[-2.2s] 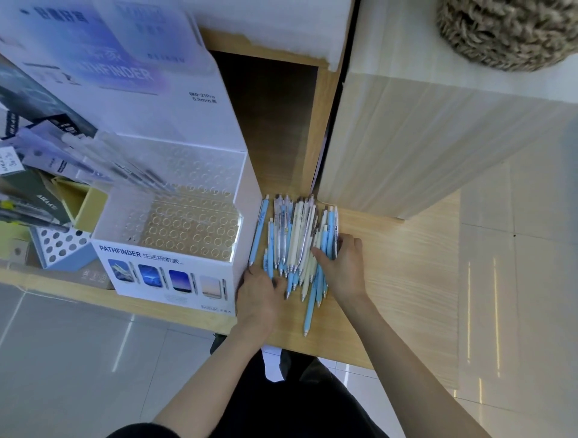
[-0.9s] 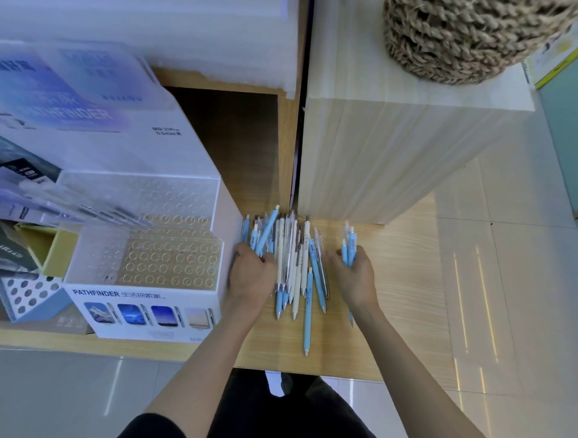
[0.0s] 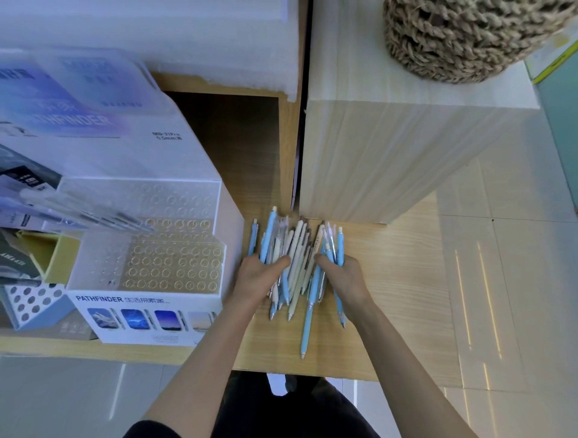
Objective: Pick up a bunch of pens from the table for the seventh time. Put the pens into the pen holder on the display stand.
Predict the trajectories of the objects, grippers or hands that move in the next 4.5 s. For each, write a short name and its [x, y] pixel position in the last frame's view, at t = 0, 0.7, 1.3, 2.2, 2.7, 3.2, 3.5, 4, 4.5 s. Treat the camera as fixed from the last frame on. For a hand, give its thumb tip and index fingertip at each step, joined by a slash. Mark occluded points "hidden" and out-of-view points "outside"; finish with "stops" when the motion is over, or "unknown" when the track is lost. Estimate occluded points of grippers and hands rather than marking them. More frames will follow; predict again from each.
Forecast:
bunch of white, clear and blue pens: [274, 253] [273, 254] [224, 260] outside outside outside outside outside outside
bunch of blue and clear pens: [331, 262] [332, 260] [287, 252] outside outside outside outside outside outside
light blue pen: hidden [322, 260] [272, 257] outside outside outside outside outside outside
left hand: [287, 256]/[279, 265] [293, 268]/[292, 261] [261, 270]/[257, 270] outside outside outside outside outside outside
right hand: [316, 256]/[321, 267] [311, 248]/[310, 258] [260, 232]/[253, 234] outside outside outside outside outside outside

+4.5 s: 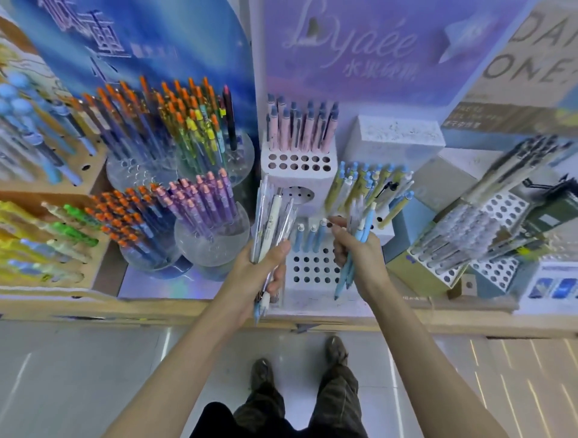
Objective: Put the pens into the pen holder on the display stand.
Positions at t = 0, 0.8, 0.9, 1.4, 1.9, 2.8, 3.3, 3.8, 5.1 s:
bunch of white, clear and blue pens: [270, 238] [299, 235] [308, 235] [379, 228] [442, 232] [452, 243] [459, 234] [462, 233] [457, 235]
bunch of blue and clear pens: [356, 244] [361, 248] [365, 244] [455, 250] [574, 259] [509, 261] [532, 255] [541, 250] [523, 246]
left hand: [290, 245]/[286, 244] [324, 249]/[316, 244] [334, 248]/[323, 244] [405, 240]/[389, 239] [477, 242]/[448, 241] [483, 251]/[461, 248] [494, 247]/[468, 245] [499, 245]/[468, 244] [493, 243]/[468, 241]
right hand: [333, 228]/[331, 229] [357, 224]/[343, 229] [364, 222]/[350, 229] [438, 219]/[439, 234] [556, 223]/[561, 235] [486, 248]/[488, 260] [498, 240]/[514, 249] [509, 231]/[522, 236] [499, 233]/[502, 247]

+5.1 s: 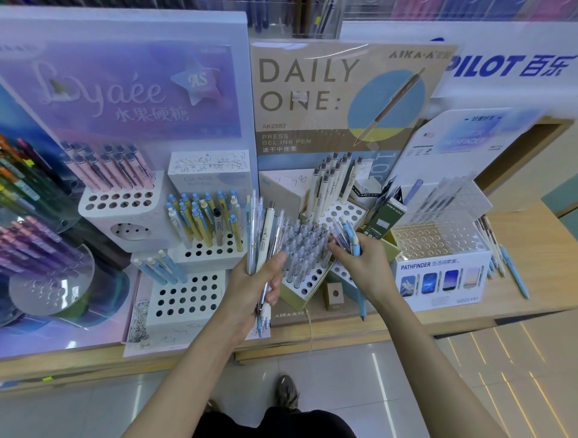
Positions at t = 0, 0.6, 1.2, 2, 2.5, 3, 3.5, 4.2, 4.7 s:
bunch of white, clear and blue pens: [264, 251] [262, 249] [275, 255] [176, 254] [107, 272] [99, 283] [78, 289] [85, 294] [81, 290]
bunch of blue and clear pens: [352, 251] [362, 255] [323, 251] [223, 251] [193, 247] [212, 256] [212, 264] [204, 265] [207, 269]
clear gel pen: hidden hidden hidden hidden [154, 245] [149, 254] [126, 265] stops
left hand: [287, 255]/[285, 254] [286, 255]/[283, 256] [304, 278]/[289, 267] [199, 274]/[184, 263] [135, 282]/[126, 275] [119, 298]/[119, 292] [93, 306]/[103, 293] [109, 310]/[101, 298] [102, 310]/[104, 296]
right hand: [330, 243]/[339, 255] [348, 230]/[349, 244] [333, 208]/[319, 227] [209, 218]/[211, 243] [171, 226]/[166, 246] [189, 254]/[192, 260] [193, 263]/[193, 267] [185, 268]/[196, 276] [208, 245]/[201, 258]

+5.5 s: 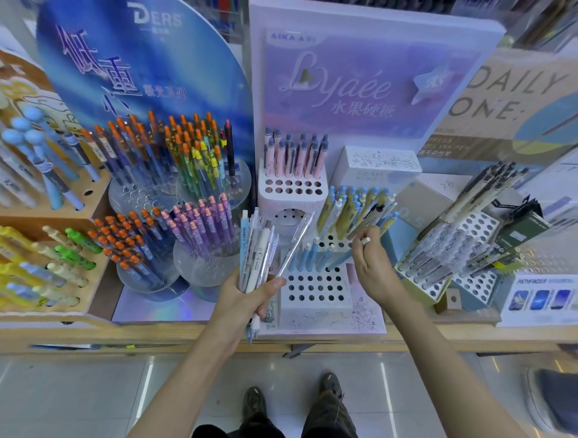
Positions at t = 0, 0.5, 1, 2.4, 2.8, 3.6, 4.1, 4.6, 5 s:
bunch of white, clear and blue pens: [256, 264] [266, 265] [262, 267] [345, 251] [406, 256] [427, 267] [441, 265] [431, 258] [445, 247]
bunch of blue and clear pens: [350, 253] [329, 257] [325, 259] stops
clear gel pen: [295, 245] [305, 246] [304, 248] [455, 268] [501, 261] [469, 259] hidden hidden hidden
white gel pen: hidden hidden hidden hidden hidden [438, 274] [458, 275] [533, 231] [524, 197]
left hand: [281, 282]/[270, 273] [292, 285]/[279, 275] [292, 287]/[277, 277] [365, 263]/[351, 271] [435, 271]/[412, 278] [453, 272]/[440, 277] [475, 272]/[466, 282] [460, 262]/[446, 267] [475, 246]/[458, 251]
right hand: [357, 239]/[354, 248] [334, 247]/[350, 259] [327, 253]/[331, 231] [448, 255]/[464, 276] [507, 249]/[511, 264] [457, 260]/[467, 266] [480, 251]/[479, 259] [560, 206]/[546, 218] [539, 182]/[537, 174]

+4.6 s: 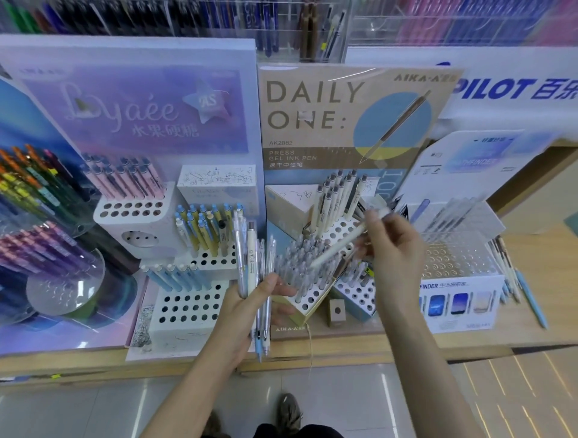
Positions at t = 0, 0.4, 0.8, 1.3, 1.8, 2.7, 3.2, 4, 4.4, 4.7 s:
bunch of white, clear and blue pens: [256, 273] [264, 261] [269, 257] [265, 255] [268, 254] [264, 275] [251, 284] [258, 288] [262, 283] [262, 270]
white gel pen: [348, 239] [360, 204] [363, 202] [351, 200] [352, 202] [353, 200] [353, 200] [353, 200] [353, 200] hidden
clear gel pen: hidden hidden hidden hidden hidden [357, 266] [331, 281] hidden hidden hidden
white gel pen: hidden hidden hidden hidden hidden hidden hidden [267, 319] [283, 304] [347, 234]
left hand: [276, 276]/[281, 281] [285, 259]/[289, 263] [289, 258]/[291, 261] [286, 254]/[289, 259] [289, 255]/[292, 257] [285, 277]/[284, 275] [274, 286]/[271, 290] [271, 282]/[282, 292] [279, 277]/[291, 276] [277, 261]/[285, 270]
right hand: [368, 213]/[360, 226] [368, 188]/[373, 179] [373, 187]/[375, 181] [354, 197]/[355, 183] [356, 196]/[359, 184] [356, 240]/[363, 251] [320, 279]/[323, 275] [316, 282]/[327, 276] [288, 264]/[287, 272] [365, 199]/[366, 214]

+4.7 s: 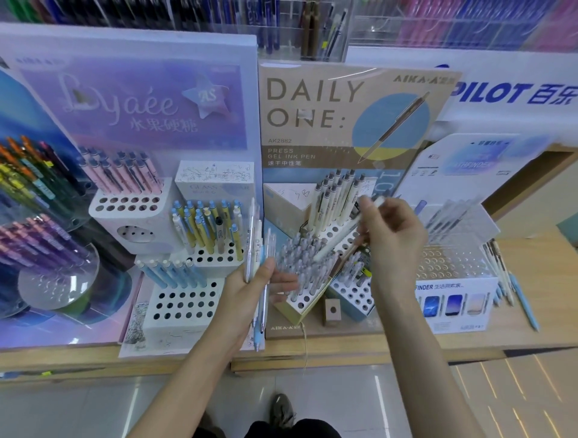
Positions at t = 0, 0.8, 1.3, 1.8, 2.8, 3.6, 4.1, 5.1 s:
bunch of white, clear and blue pens: [258, 267] [266, 246] [261, 247] [264, 255] [242, 282] [270, 267] [288, 253] [280, 228]
white gel pen: [345, 232] [349, 200] [345, 201] hidden hidden hidden hidden hidden
clear gel pen: hidden hidden hidden [283, 277] [317, 289] hidden hidden hidden
white gel pen: hidden hidden hidden [267, 238] [247, 265] [280, 252] [303, 244] [354, 207]
left hand: [274, 258]/[282, 268] [279, 241]/[285, 251] [276, 242]/[281, 252] [280, 252]/[288, 255] [253, 274]/[259, 287] [276, 267]/[286, 266] [300, 256]/[306, 258] [286, 231]/[293, 240]
right hand: [363, 198]/[363, 213] [347, 183]/[355, 198] [339, 202]/[350, 200] [291, 235]/[288, 252] [310, 285]/[315, 280] [282, 244]/[282, 242] [297, 231]/[294, 239] [350, 193]/[360, 203]

